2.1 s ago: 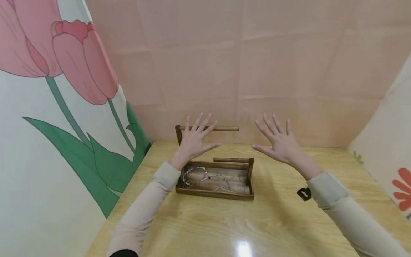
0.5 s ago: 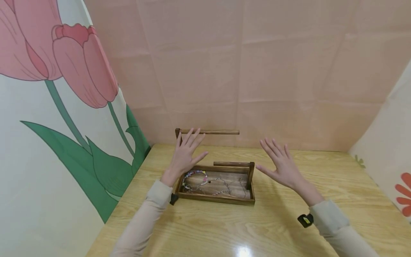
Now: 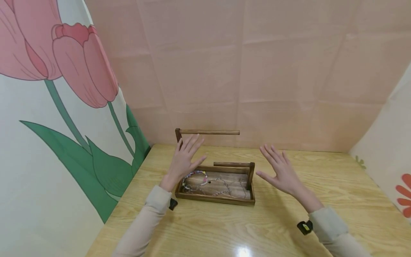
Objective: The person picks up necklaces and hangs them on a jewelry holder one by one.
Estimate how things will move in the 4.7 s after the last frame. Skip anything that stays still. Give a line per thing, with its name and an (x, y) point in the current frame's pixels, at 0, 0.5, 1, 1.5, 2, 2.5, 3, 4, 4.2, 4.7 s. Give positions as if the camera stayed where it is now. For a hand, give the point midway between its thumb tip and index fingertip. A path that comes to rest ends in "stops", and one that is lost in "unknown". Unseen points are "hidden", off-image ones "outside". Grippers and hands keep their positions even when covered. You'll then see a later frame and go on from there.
left hand: (212, 148) (211, 153) (210, 157) (209, 163) (208, 167) (208, 169) (209, 170) (211, 174) stops
right hand: (267, 161) (268, 166) (267, 171) (267, 176) (265, 179) (263, 183) (263, 185) (259, 194) (260, 195) (260, 197)

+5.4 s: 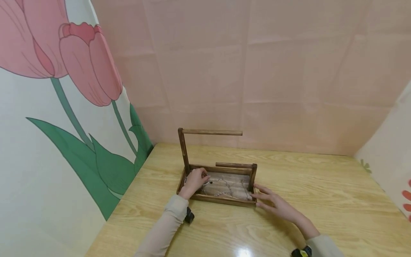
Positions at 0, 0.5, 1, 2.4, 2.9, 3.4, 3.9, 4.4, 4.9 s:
colorful beaded necklace: (205, 182) (206, 181) (204, 180) (200, 178) (201, 176) (200, 173) (201, 170) (205, 165) (206, 161)
left hand: (216, 176) (215, 178) (213, 181) (212, 173) (215, 166) (213, 160) (212, 156) (213, 152) (215, 146)

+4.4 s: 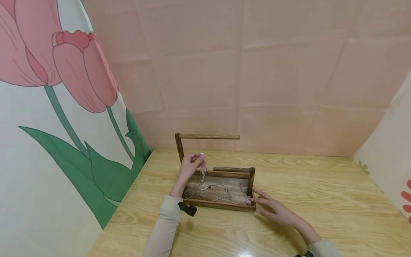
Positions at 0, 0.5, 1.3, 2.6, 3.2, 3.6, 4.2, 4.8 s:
colorful beaded necklace: (203, 172) (204, 168) (207, 162) (216, 156) (221, 159) (223, 157) (228, 156) (232, 156)
left hand: (211, 157) (212, 151) (216, 146) (225, 140) (231, 141) (234, 139) (239, 137) (244, 137)

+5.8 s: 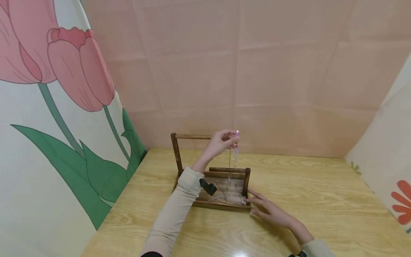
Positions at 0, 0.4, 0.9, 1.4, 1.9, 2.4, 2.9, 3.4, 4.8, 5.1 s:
colorful beaded necklace: (234, 155) (234, 153) (232, 157) (229, 157) (229, 154) (228, 151) (224, 152) (220, 154) (217, 154) (215, 153)
left hand: (246, 136) (247, 133) (244, 137) (240, 138) (239, 134) (237, 132) (233, 133) (230, 135) (225, 134) (223, 133)

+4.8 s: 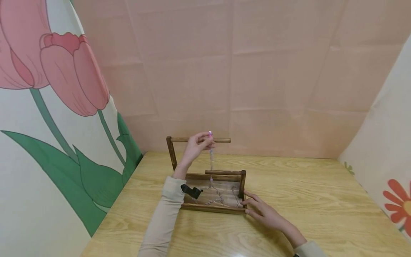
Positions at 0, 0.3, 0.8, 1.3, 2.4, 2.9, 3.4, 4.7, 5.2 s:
colorful beaded necklace: (211, 156) (209, 156) (207, 155) (205, 156) (200, 156) (198, 157) (194, 157) (188, 158) (187, 160)
left hand: (219, 136) (217, 136) (214, 136) (212, 137) (207, 136) (204, 138) (200, 138) (192, 139) (191, 140)

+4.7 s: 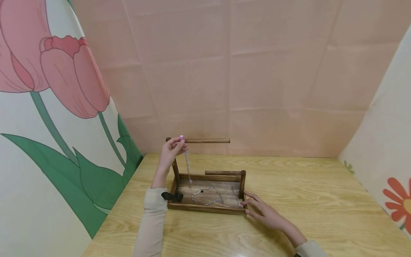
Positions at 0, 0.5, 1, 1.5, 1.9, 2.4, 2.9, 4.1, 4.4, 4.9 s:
left hand: (191, 140) (190, 142) (190, 144) (190, 145) (189, 146) (188, 149) (187, 155) (192, 166) (193, 167) (195, 172)

